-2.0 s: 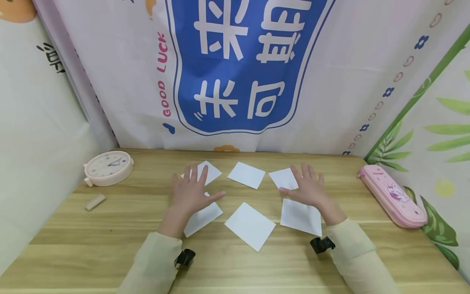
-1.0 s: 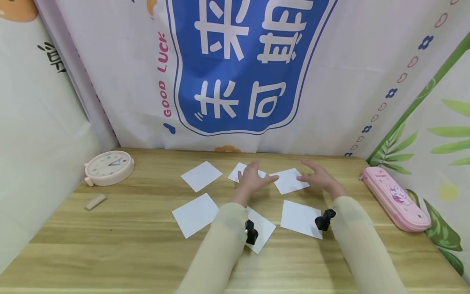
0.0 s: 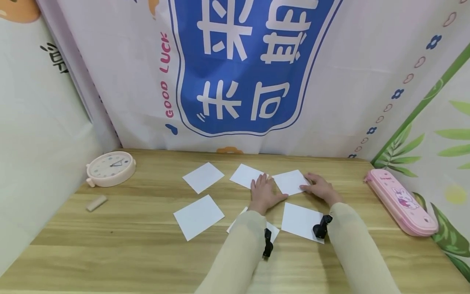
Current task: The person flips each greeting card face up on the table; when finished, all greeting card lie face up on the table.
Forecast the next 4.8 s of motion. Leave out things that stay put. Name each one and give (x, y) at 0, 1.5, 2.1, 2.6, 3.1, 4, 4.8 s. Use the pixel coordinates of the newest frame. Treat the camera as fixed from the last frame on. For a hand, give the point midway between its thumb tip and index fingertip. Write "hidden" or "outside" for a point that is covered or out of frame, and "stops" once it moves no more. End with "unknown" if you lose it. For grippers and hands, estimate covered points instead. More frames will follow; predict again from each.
left hand: (273, 186) (269, 183) (271, 184) (268, 184) (267, 183) (268, 180) (266, 172)

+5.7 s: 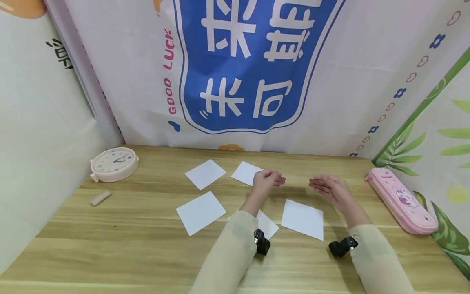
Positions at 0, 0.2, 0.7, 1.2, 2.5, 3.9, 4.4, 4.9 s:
left hand: (274, 174) (275, 176) (276, 175) (280, 177) (276, 181) (274, 175) (256, 164) (237, 163)
right hand: (311, 176) (310, 180) (310, 177) (306, 177) (301, 180) (304, 171) (288, 161) (264, 162)

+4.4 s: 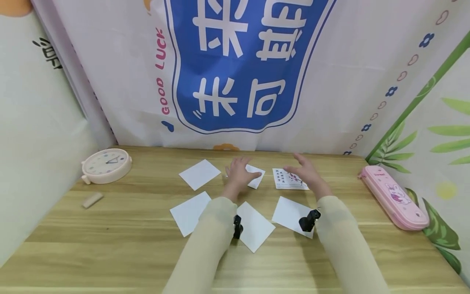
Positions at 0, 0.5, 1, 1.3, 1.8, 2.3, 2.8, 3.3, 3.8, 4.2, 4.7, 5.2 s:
white greeting card with red calligraphy 老师您辛苦了: (253, 175) (253, 175) (245, 174) (245, 173) (241, 176) (240, 175) (239, 175) (238, 176) (236, 174) (239, 170) (242, 169) (248, 169)
left hand: (250, 164) (231, 163) (225, 170) (227, 175) (221, 180) (219, 177) (222, 177) (223, 178) (218, 172) (218, 165) (219, 166) (223, 166)
right hand: (282, 160) (259, 162) (245, 172) (245, 175) (245, 178) (243, 178) (246, 177) (244, 178) (245, 174) (247, 167) (253, 166) (257, 164)

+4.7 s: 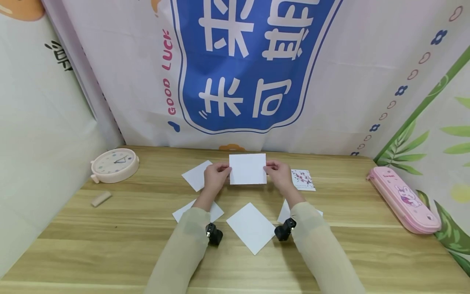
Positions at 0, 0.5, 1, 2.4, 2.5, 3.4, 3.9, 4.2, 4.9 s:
white greeting card with red calligraphy 老师您辛苦了: (248, 169) (252, 169) (252, 170) (256, 167) (256, 168) (256, 175) stops
left hand: (225, 166) (229, 167) (228, 167) (236, 170) (236, 171) (237, 178) (236, 177) unknown
right hand: (258, 166) (262, 164) (262, 169) (263, 172) (263, 173) (263, 179) stops

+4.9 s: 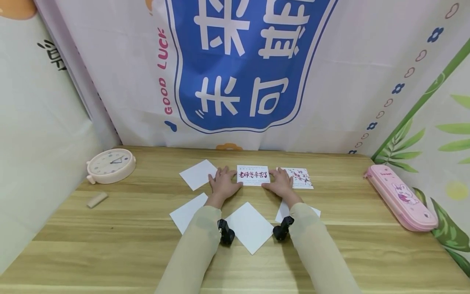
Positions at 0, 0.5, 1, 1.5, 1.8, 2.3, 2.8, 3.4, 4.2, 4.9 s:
right hand: (259, 177) (256, 166) (239, 155) (215, 160) (207, 168) (201, 179) (202, 186) (204, 184) stops

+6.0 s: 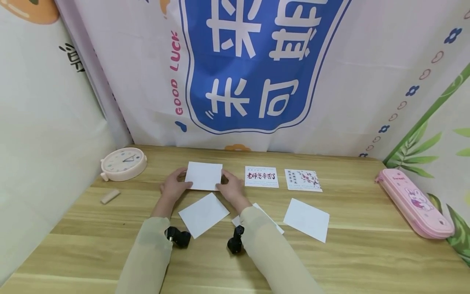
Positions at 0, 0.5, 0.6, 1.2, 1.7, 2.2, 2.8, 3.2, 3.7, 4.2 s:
white greeting card with red calligraphy 桃李满天下: (203, 176) (207, 173) (209, 173) (209, 170) (212, 170) (213, 170) (214, 166) (215, 167) (216, 172) (217, 175)
left hand: (184, 175) (185, 170) (185, 170) (188, 169) (189, 168) (191, 169) (199, 170) (199, 170) (199, 175) (200, 178)
right hand: (213, 176) (218, 172) (218, 171) (221, 167) (222, 168) (222, 169) (221, 169) (223, 171) (222, 176) (223, 179)

